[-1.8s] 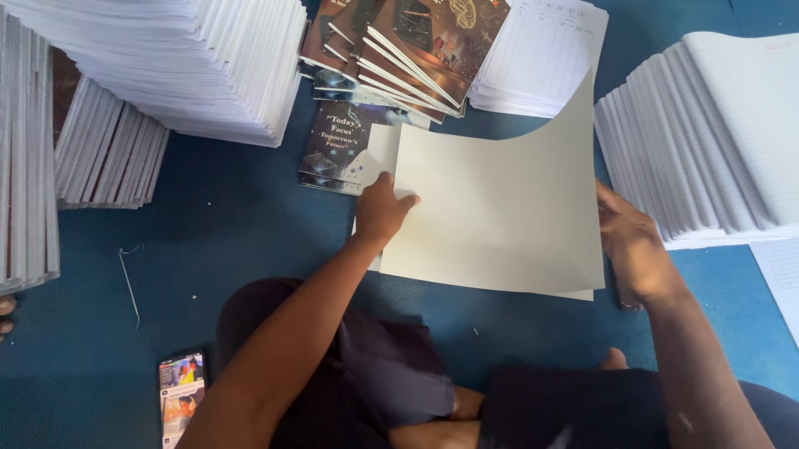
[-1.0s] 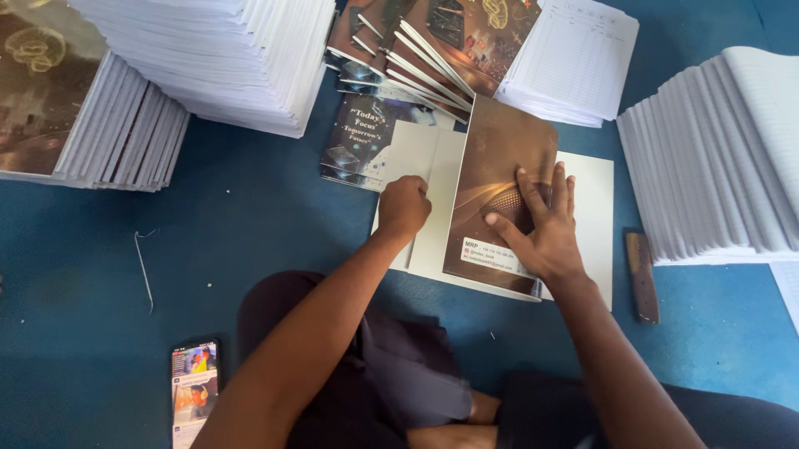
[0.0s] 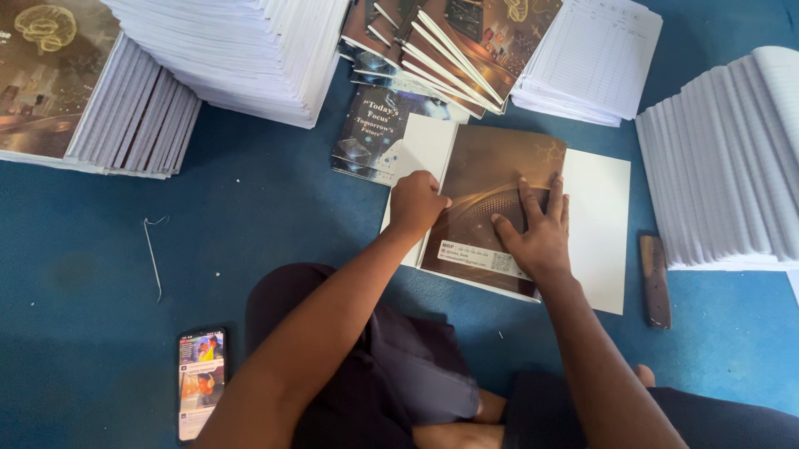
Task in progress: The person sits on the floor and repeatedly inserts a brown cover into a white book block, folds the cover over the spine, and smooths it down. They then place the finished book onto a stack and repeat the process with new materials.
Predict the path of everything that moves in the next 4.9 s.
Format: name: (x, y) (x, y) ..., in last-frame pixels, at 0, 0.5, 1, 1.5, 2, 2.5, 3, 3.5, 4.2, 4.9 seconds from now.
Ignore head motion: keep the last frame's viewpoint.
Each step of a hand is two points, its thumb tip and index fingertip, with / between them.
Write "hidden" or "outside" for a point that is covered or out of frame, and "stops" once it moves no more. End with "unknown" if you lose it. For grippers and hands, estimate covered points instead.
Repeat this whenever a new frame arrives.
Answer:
wooden creasing tool: (654, 281) (654, 281) (654, 281) (654, 281) (654, 281) (654, 281) (654, 281) (662, 263) (549, 245) (569, 182)
left hand: (449, 200)/(436, 191) (448, 201)/(437, 189) (448, 201)/(438, 194) (447, 201)/(439, 192) (449, 201)/(439, 192) (449, 204)/(439, 194) (452, 186)/(461, 179) (457, 190)/(459, 186) (473, 239)/(469, 201) (468, 234)/(505, 191)
right hand: (494, 222)/(523, 180) (492, 223)/(519, 184) (492, 224)/(520, 184) (493, 224)/(520, 185) (491, 224)/(518, 187) (481, 226)/(518, 187) (559, 219)/(576, 197) (644, 275)/(664, 265) (543, 248)/(529, 219) (558, 198)/(561, 169)

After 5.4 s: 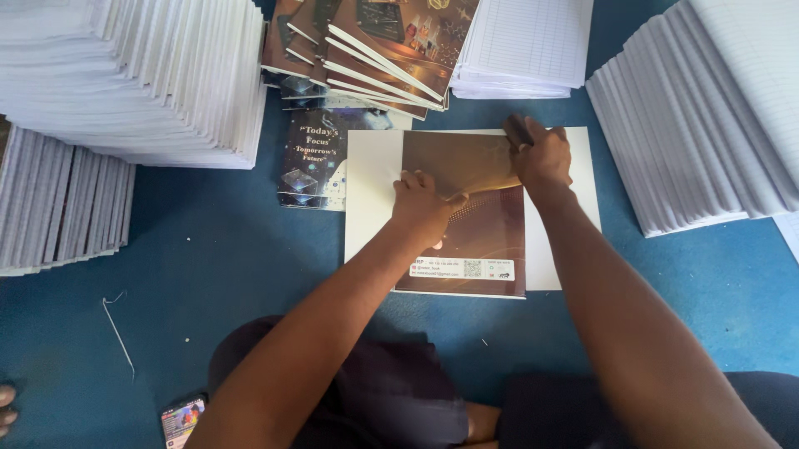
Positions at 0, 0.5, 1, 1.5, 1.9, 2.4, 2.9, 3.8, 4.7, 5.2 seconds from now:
brown-covered notebook: (462, 213) (463, 219) (467, 237) (475, 249) (476, 249) (485, 251) (480, 249) (561, 273) (359, 30) (364, 33)
wooden creasing tool: (523, 137) (513, 160) (510, 255) (519, 301) (592, 263) (656, 288) (678, 303) stops
white cover sheets: (375, 200) (375, 200) (375, 200) (375, 200) (375, 200) (375, 200) (375, 200) (375, 200) (466, 215) (467, 212)
left hand: (438, 243)/(465, 193) (439, 245)/(463, 189) (434, 244)/(459, 188) (432, 245)/(459, 190) (433, 248)/(457, 190) (439, 248)/(452, 184) (439, 238)/(439, 227) (427, 133)/(419, 129) (324, 35)/(315, 42) (339, 50)/(341, 49)
right hand: (520, 147)/(527, 117) (524, 171)/(509, 142) (521, 256)/(500, 230) (524, 296)/(496, 275) (585, 269)/(580, 237) (603, 250)/(613, 238) (513, 254)/(514, 253) (551, 221)/(528, 231) (560, 244)/(605, 233) (560, 246)/(609, 234)

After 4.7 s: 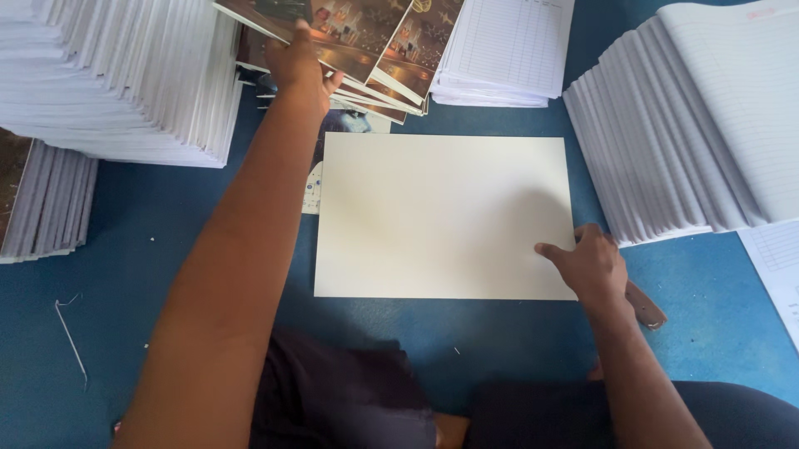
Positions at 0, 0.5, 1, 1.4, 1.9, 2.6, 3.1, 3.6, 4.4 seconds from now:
brown-covered notebook: (327, 22) (335, 27) (409, 62) stops
left hand: (301, 28)/(293, 35) (318, 45)/(320, 44) (325, 99)/(325, 98) (332, 189)/(307, 178) (338, 197)/(340, 196) (343, 205)/(340, 200) (341, 208)/(335, 201) stops
right hand: (536, 249)/(580, 239) (536, 251)/(583, 240) (536, 250)/(582, 240) (547, 244)/(585, 232) (559, 243)/(578, 236) (575, 235)/(588, 223) (571, 236)/(583, 223) (563, 240)/(582, 223) (560, 240)/(583, 222)

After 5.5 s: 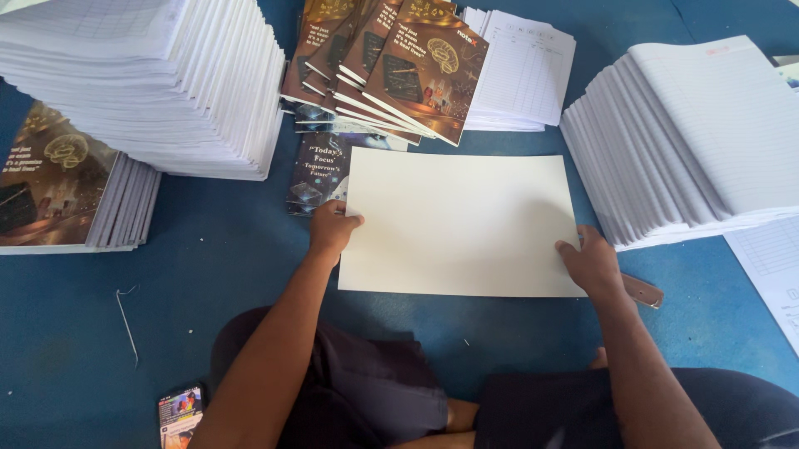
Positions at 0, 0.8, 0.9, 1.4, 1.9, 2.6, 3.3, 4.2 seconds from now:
right hand: (560, 244)/(580, 229) (560, 245)/(581, 230) (560, 245)/(581, 230) (561, 245)/(581, 231) (561, 244)/(582, 229) (560, 244)/(581, 228) (562, 244)/(580, 227) (573, 233)/(582, 216)

